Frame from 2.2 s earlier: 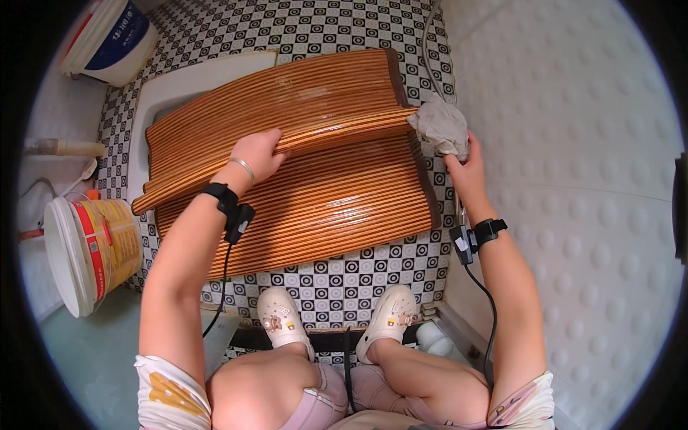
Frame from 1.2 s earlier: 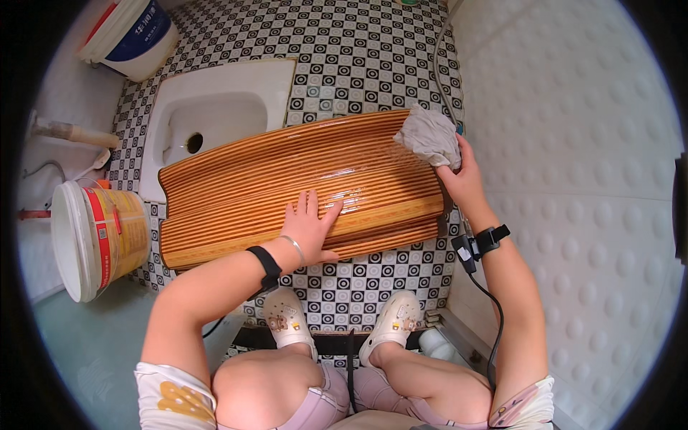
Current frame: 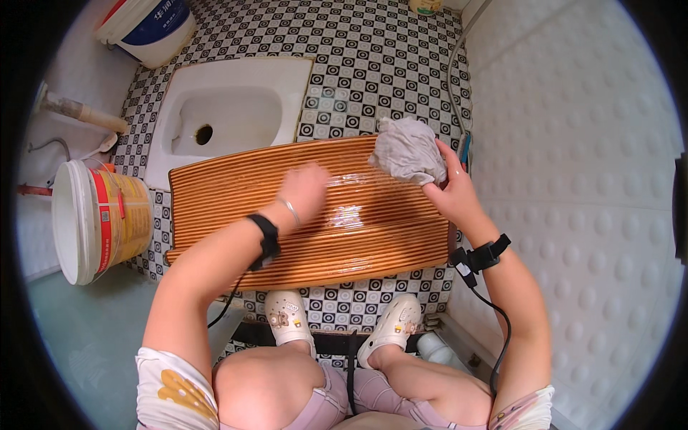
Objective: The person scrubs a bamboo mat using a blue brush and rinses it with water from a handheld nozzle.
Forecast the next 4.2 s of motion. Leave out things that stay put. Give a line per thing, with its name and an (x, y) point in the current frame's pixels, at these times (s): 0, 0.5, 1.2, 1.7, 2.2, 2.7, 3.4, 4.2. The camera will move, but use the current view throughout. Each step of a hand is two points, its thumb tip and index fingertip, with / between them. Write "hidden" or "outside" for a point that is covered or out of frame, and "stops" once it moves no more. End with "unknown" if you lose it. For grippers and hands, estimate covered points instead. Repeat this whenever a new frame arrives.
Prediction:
striped bamboo mat: (312, 220) (310, 218) (304, 171) (304, 174) (302, 166) (301, 187) (298, 200) (309, 191)
cloth-wrapped shower nozzle: (410, 152) (427, 149) (434, 143) (419, 146) (416, 145) (399, 164) (362, 118) (288, 154)
left hand: (318, 192)/(318, 181) (283, 165)/(274, 160) (270, 102)/(259, 90) (318, 243)/(340, 209) (341, 206)/(319, 180) (346, 271)/(325, 255) (319, 232)/(307, 210) (311, 159)/(264, 143)
right hand: (427, 182)/(437, 142) (440, 177)/(453, 145) (442, 172)/(457, 143) (428, 174)/(443, 144) (429, 175)/(442, 140) (416, 189)/(425, 153) (372, 148)/(386, 115) (350, 171)/(357, 141)

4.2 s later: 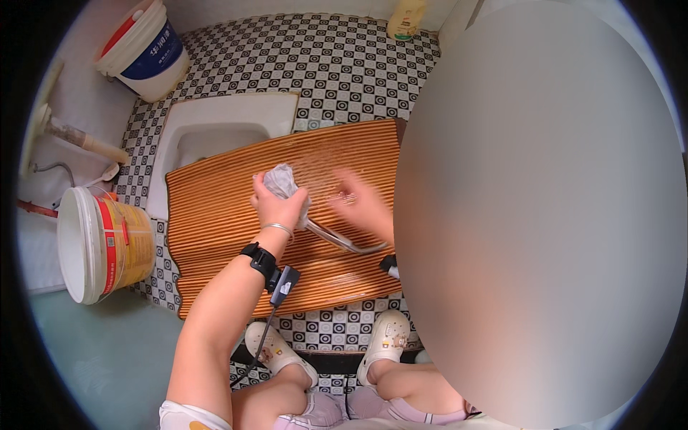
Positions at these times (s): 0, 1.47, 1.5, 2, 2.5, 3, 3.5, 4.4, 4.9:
cloth-wrapped shower nozzle: (281, 185) (309, 207) (310, 207) (276, 172) (270, 176) (309, 171) (347, 184) (360, 216) (361, 221)
blue scrub brush: hidden (391, 157) (382, 157) (373, 133) (335, 118) (392, 141) (402, 161) (392, 201) (415, 220)
left hand: (302, 189)/(259, 175) (327, 224)/(293, 191) (326, 225)/(293, 191) (291, 186)/(259, 151) (285, 193)/(256, 157) (319, 190)/(295, 148) (357, 205)/(336, 161) (365, 240)/(351, 190) (366, 241)/(350, 194)
right hand: (337, 198)/(343, 170) (397, 181)/(391, 170) (393, 182)/(387, 171) (380, 159)/(377, 148) (347, 146)/(344, 138) (407, 167)/(405, 155) (412, 189)/(408, 178) (399, 226)/(398, 213) (418, 239)/(420, 229)

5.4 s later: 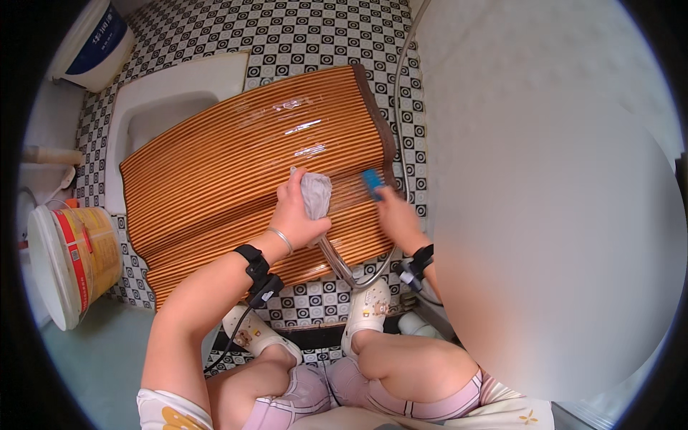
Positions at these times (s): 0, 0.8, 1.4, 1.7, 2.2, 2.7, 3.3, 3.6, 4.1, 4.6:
cloth-wrapped shower nozzle: (313, 195) (227, 190) (262, 168) (296, 148) (312, 146) (288, 135) (209, 139) (206, 153) (188, 158) (177, 189)
blue scrub brush: (373, 185) (243, 178) (191, 199) (191, 199) (191, 199) (237, 187) (158, 208) (154, 208) (150, 212) (149, 234)
left hand: (323, 220)/(300, 171) (247, 201)/(205, 177) (287, 181)/(236, 157) (316, 167)/(275, 133) (300, 176)/(288, 150) (273, 184)/(277, 154) (179, 215)/(167, 187) (171, 226)/(163, 193) (166, 221)/(157, 200) (165, 237)/(148, 229)
right hand: (385, 203)/(382, 191) (280, 191)/(269, 177) (290, 211)/(289, 167) (306, 206)/(326, 150) (323, 180)/(335, 139) (301, 169)/(309, 127) (227, 168)/(229, 127) (223, 181)/(224, 140) (208, 185)/(207, 144) (192, 211)/(194, 179)

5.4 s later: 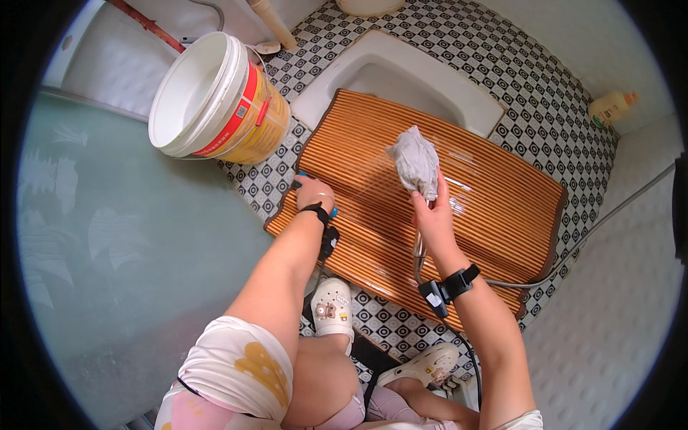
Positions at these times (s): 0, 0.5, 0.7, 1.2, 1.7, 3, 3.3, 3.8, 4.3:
cloth-wrapped shower nozzle: (415, 162) (422, 158) (442, 158) (469, 153) (484, 142) (472, 165) (458, 170) (441, 158) (438, 154)
blue scrub brush: (302, 180) (298, 178) (339, 162) (339, 127) (331, 106) (390, 151) (351, 149) (302, 144) (302, 146)
left hand: (324, 198)/(314, 179) (314, 181)/(289, 174) (351, 176)/(334, 152) (342, 144)/(338, 124) (333, 120)/(329, 109) (376, 171)/(386, 150) (345, 167)/(349, 148) (309, 159)/(302, 139) (312, 160)/(299, 141)
right hand: (415, 194)/(435, 169) (421, 192)/(442, 165) (436, 192)/(459, 168) (461, 181)/(485, 164) (471, 166)/(496, 154) (468, 194)/(488, 172) (456, 202)/(475, 178) (436, 195)/(457, 168) (430, 184)/(452, 163)

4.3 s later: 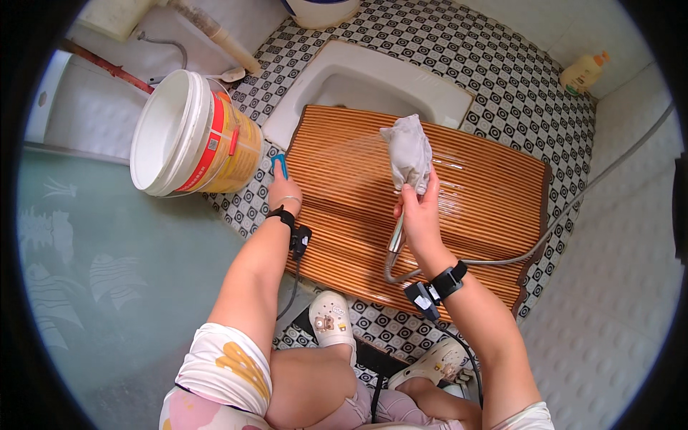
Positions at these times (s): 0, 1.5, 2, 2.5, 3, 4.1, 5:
cloth-wrapped shower nozzle: (409, 154) (558, 213) (553, 196) (582, 227) (573, 226) (536, 239) (542, 247)
blue scrub brush: (279, 167) (443, 193) (555, 239) (594, 258) (581, 221) (535, 285) (500, 262)
left hand: (292, 179)/(277, 162) (400, 197)/(405, 170) (496, 233)/(501, 208) (526, 248)/(545, 238) (512, 220)/(524, 203) (465, 269)/(487, 263) (423, 247)/(445, 243)
right hand: (405, 185)/(425, 161) (566, 246)/(569, 216) (558, 234)/(570, 200) (575, 259)/(596, 238) (567, 253)/(587, 236) (530, 266)/(544, 249) (534, 274)/(550, 258)

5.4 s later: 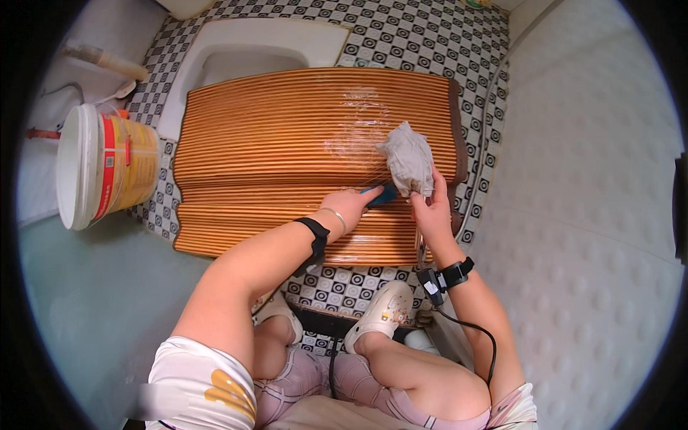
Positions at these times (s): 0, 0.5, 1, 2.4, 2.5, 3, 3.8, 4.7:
striped bamboo mat: (320, 167) (320, 167) (320, 167) (329, 154) (327, 148) (321, 139) (323, 164) (321, 171)
cloth-wrapped shower nozzle: (407, 159) (365, 152) (401, 142) (478, 146) (491, 143) (467, 149) (478, 146) (464, 146)
blue scrub brush: (380, 195) (200, 197) (328, 199) (486, 198) (486, 198) (486, 198) (486, 198) hidden
left hand: (357, 206)/(378, 188) (192, 207)/(204, 187) (343, 206)/(355, 181) (330, 231)/(329, 219) (328, 197)/(327, 181) (326, 197)/(353, 172) (330, 245)/(337, 225) (334, 232)/(353, 198)
right hand: (415, 193)/(428, 166) (377, 187)/(384, 154) (409, 176)/(421, 146) (476, 180)/(495, 157) (487, 174)/(507, 153) (466, 183)/(484, 158) (477, 186)/(494, 158) (466, 180)/(482, 154)

